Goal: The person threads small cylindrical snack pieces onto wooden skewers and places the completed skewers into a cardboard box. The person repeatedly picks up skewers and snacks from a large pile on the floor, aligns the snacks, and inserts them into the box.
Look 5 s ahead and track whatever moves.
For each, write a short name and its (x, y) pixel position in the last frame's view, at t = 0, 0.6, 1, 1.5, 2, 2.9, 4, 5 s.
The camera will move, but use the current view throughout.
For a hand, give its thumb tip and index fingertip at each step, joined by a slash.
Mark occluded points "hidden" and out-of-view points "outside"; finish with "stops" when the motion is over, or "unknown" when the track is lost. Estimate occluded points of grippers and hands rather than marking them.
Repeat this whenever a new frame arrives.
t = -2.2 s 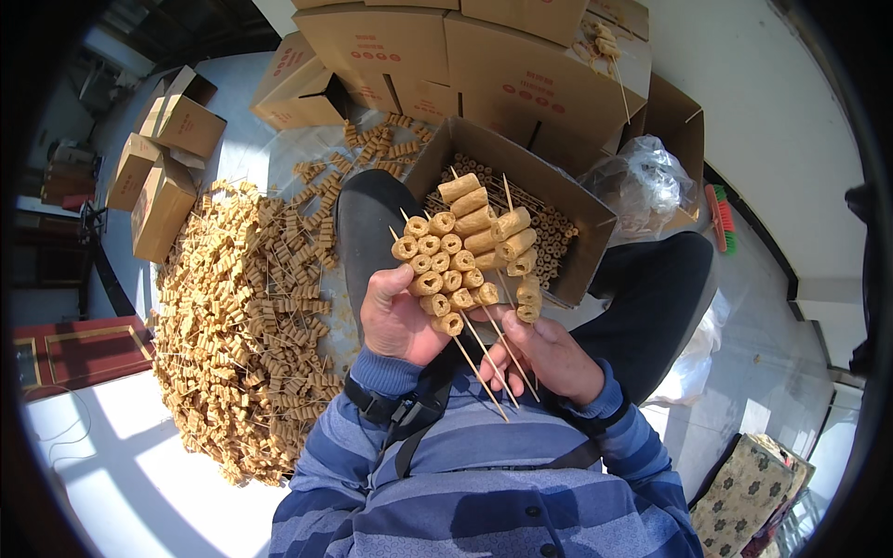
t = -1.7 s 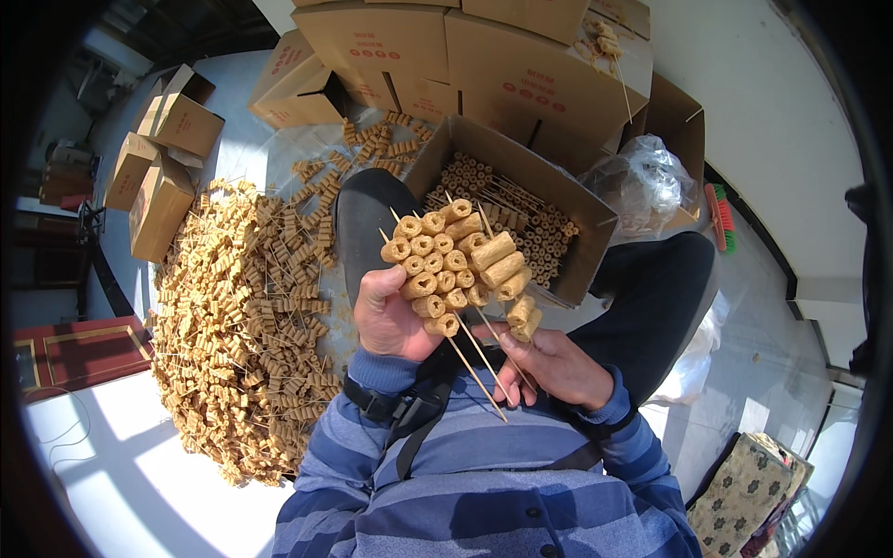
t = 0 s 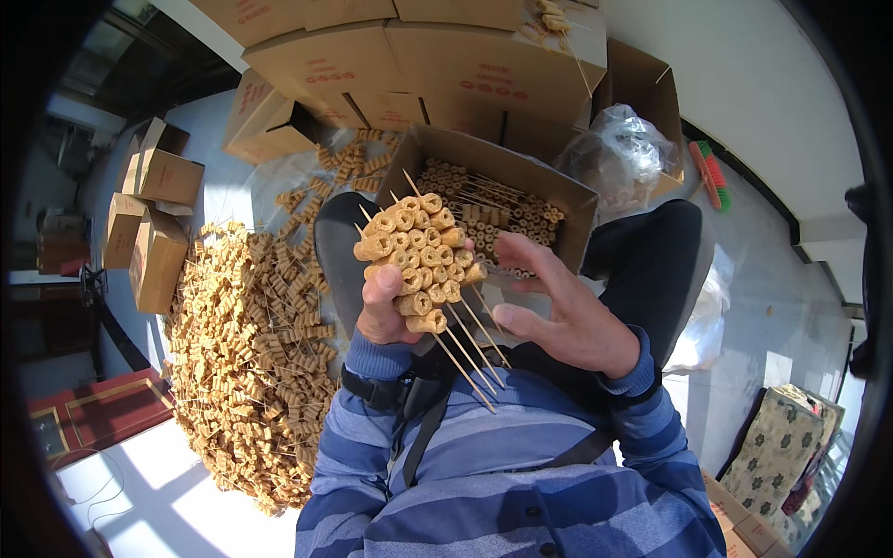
bundle of snack skewers: (416, 259) (398, 246) (391, 139) (456, 161) (499, 206) (481, 211) (482, 213) (473, 204)
left hand: (392, 270)/(434, 213) (387, 256)/(408, 217) (425, 170)/(383, 97) (467, 192)/(449, 115) (492, 235)/(522, 167) (483, 224)/(511, 188) (469, 222)/(474, 214) (460, 223)/(471, 214)
right hand: (486, 330)/(495, 253) (425, 311)/(435, 227) (505, 218)/(502, 199) (498, 244)/(487, 226) (476, 249)/(474, 236) (483, 257)/(484, 255) (481, 253)/(483, 248) (499, 222)/(503, 192)

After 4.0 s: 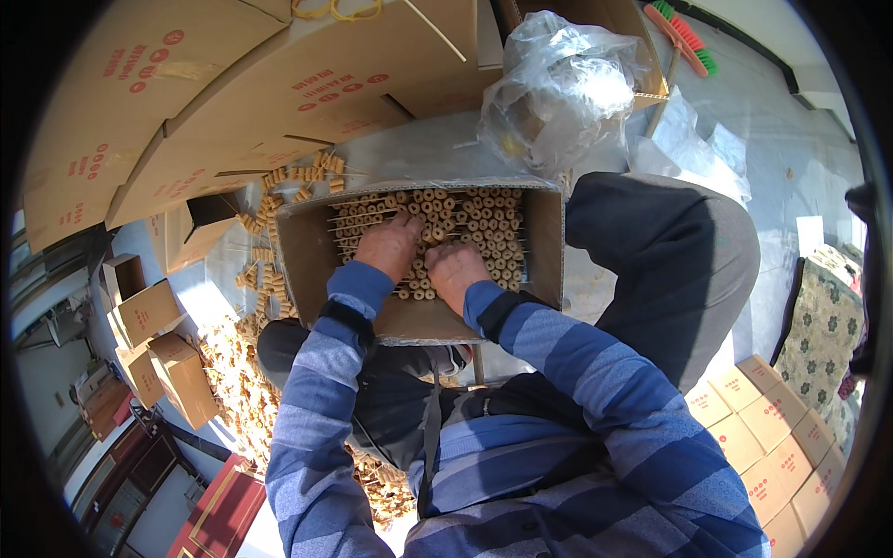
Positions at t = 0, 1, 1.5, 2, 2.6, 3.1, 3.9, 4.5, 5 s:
bundle of snack skewers: (423, 219) (407, 217) (400, 219) hidden hidden hidden hidden hidden hidden
handful of loose snack skewers: hidden hidden hidden (305, 203) (306, 174) (299, 217) (348, 323) stops
left hand: (411, 245)/(413, 232) (401, 253)/(409, 234) (263, 368)/(251, 350) (312, 337)/(296, 324) (354, 208)/(347, 163) (337, 221)/(328, 197) (379, 365)/(380, 354) (362, 328)/(349, 337) (354, 338)/(359, 342)
right hand: (442, 268)/(442, 259) (443, 231)/(431, 193) (449, 240)/(424, 213) (477, 271)/(459, 242) (474, 330)/(465, 317) (458, 327)/(456, 320) (487, 303)/(481, 293) (495, 296)/(490, 285) (487, 300)/(481, 289)

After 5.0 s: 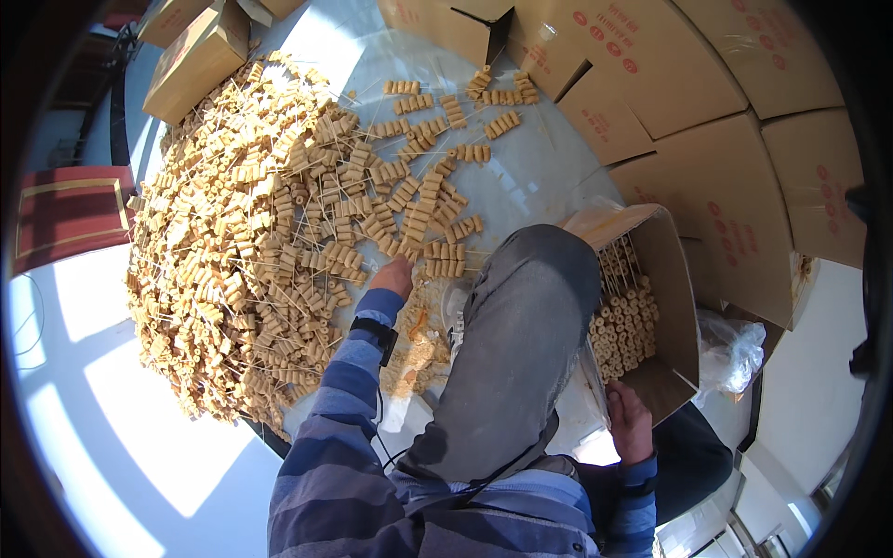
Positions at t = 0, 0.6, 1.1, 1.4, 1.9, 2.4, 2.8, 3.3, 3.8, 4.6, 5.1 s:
bundle of snack skewers: hidden hidden (450, 212) (445, 208) (624, 292) (744, 387) (716, 363) (713, 388) (707, 389) (668, 383) (677, 433)
single snack skewer: hidden hidden hidden hidden hidden hidden hidden hidden (368, 285) (401, 262) (628, 397)
left hand: (410, 263)/(403, 267) (424, 247)/(414, 237) (426, 249)/(420, 242) (423, 244)/(417, 249) (517, 419)/(523, 427) (462, 263)/(468, 261) (474, 264)/(478, 254) (396, 310)/(393, 300) (397, 319)/(392, 311) (424, 353)/(456, 346) (600, 489)/(631, 482)
right hand: (615, 397)/(614, 386) (613, 402)/(610, 390) (613, 401)/(609, 389) (620, 397)/(619, 385) (559, 438)/(554, 388) (675, 418)/(642, 409) (653, 407)/(619, 401) (649, 424)/(622, 414) (643, 423)/(615, 413) (633, 432)/(597, 426) (628, 491)/(598, 505)

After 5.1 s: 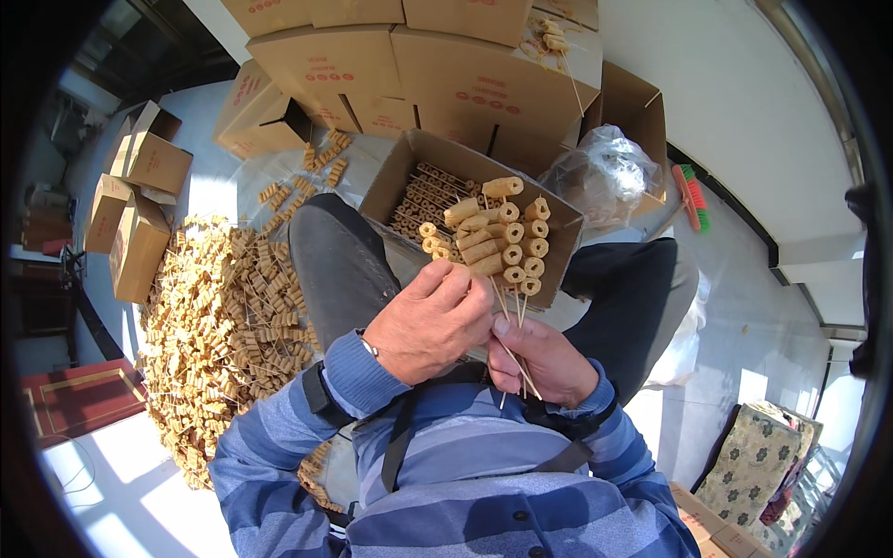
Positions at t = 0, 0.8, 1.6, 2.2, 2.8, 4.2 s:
bundle of snack skewers: (500, 234) (498, 250) (477, 253) (451, 251) (431, 266) (425, 269)
single snack skewer: (438, 246) (434, 264) (435, 258) hidden hidden hidden
left hand: (465, 327)/(485, 301) (402, 242)/(445, 220) (416, 247)/(461, 215) (376, 237)/(418, 209) (364, 268)/(418, 207) (373, 258)/(439, 215)
right hand: (503, 315)/(484, 347) (513, 335)/(484, 355) (502, 326)/(468, 351) (509, 318)/(489, 329) (514, 327)/(489, 363) (502, 303)/(497, 308)

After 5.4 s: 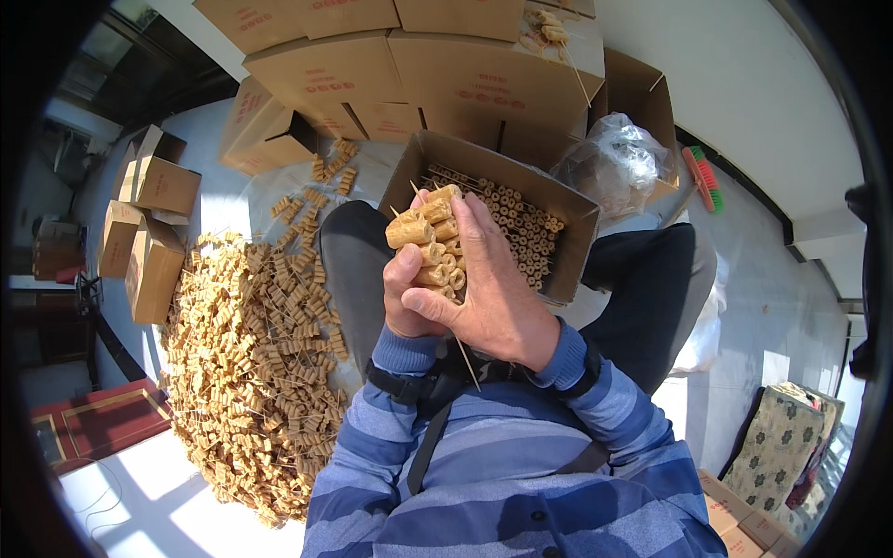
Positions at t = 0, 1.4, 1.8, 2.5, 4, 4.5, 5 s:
bundle of snack skewers: (434, 244) (441, 225) (432, 228) (435, 229) hidden hidden hidden
bunch of three snack skewers: hidden hidden hidden hidden (357, 323) (336, 329) (291, 331)
left hand: (407, 250)/(429, 192) (224, 307)/(241, 287) (273, 311)/(277, 304) (331, 313)/(329, 302) (378, 327)/(349, 316) (351, 332)/(336, 328) (305, 349)/(298, 319)
right hand: (417, 296)/(467, 196) (443, 247)/(460, 198) (432, 249)/(445, 198) (437, 227)/(443, 206) (503, 229)/(501, 217) (474, 222)/(469, 211) (319, 298)/(295, 284)

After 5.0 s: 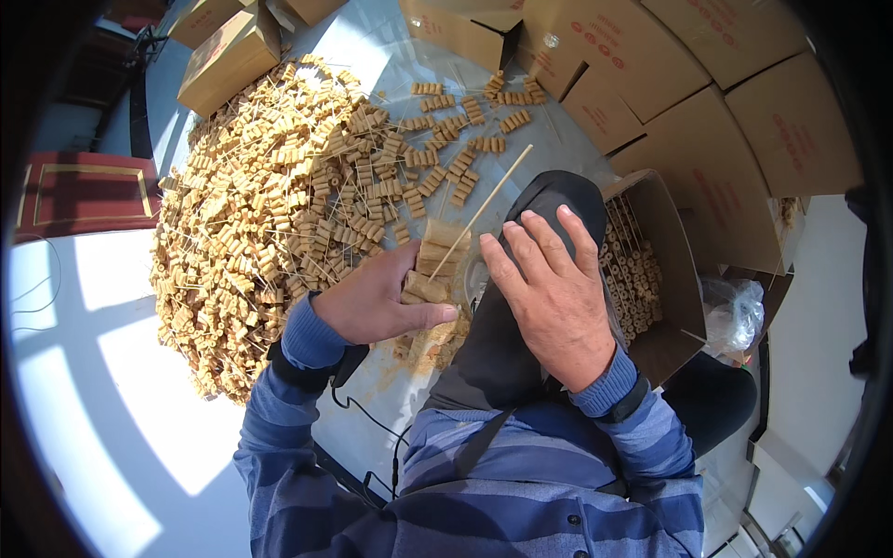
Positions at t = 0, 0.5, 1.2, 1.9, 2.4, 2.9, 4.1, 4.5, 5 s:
bunch of three snack skewers: (433, 272) (498, 380) (517, 305) (662, 229) (656, 242) (655, 223) (660, 246) (653, 252) (644, 241)
small bunch of snack skewers: hidden hidden hidden hidden hidden hidden (432, 213) (373, 263) (477, 230)
left hand: (450, 313)/(440, 258) (512, 411)/(518, 370) (517, 267)/(535, 263) (530, 330)/(541, 296) (630, 328)/(632, 339) (556, 233)/(551, 218) (435, 226)/(431, 194) (371, 237)/(373, 236) (499, 254)/(488, 221)
right hand: (518, 277)/(501, 242) (566, 337)/(559, 308) (543, 388)/(533, 390) (636, 351)/(619, 338) (634, 350)/(608, 341) (633, 332)/(613, 343) (636, 324)/(621, 335) (627, 351)/(610, 359) (608, 358)/(581, 361)

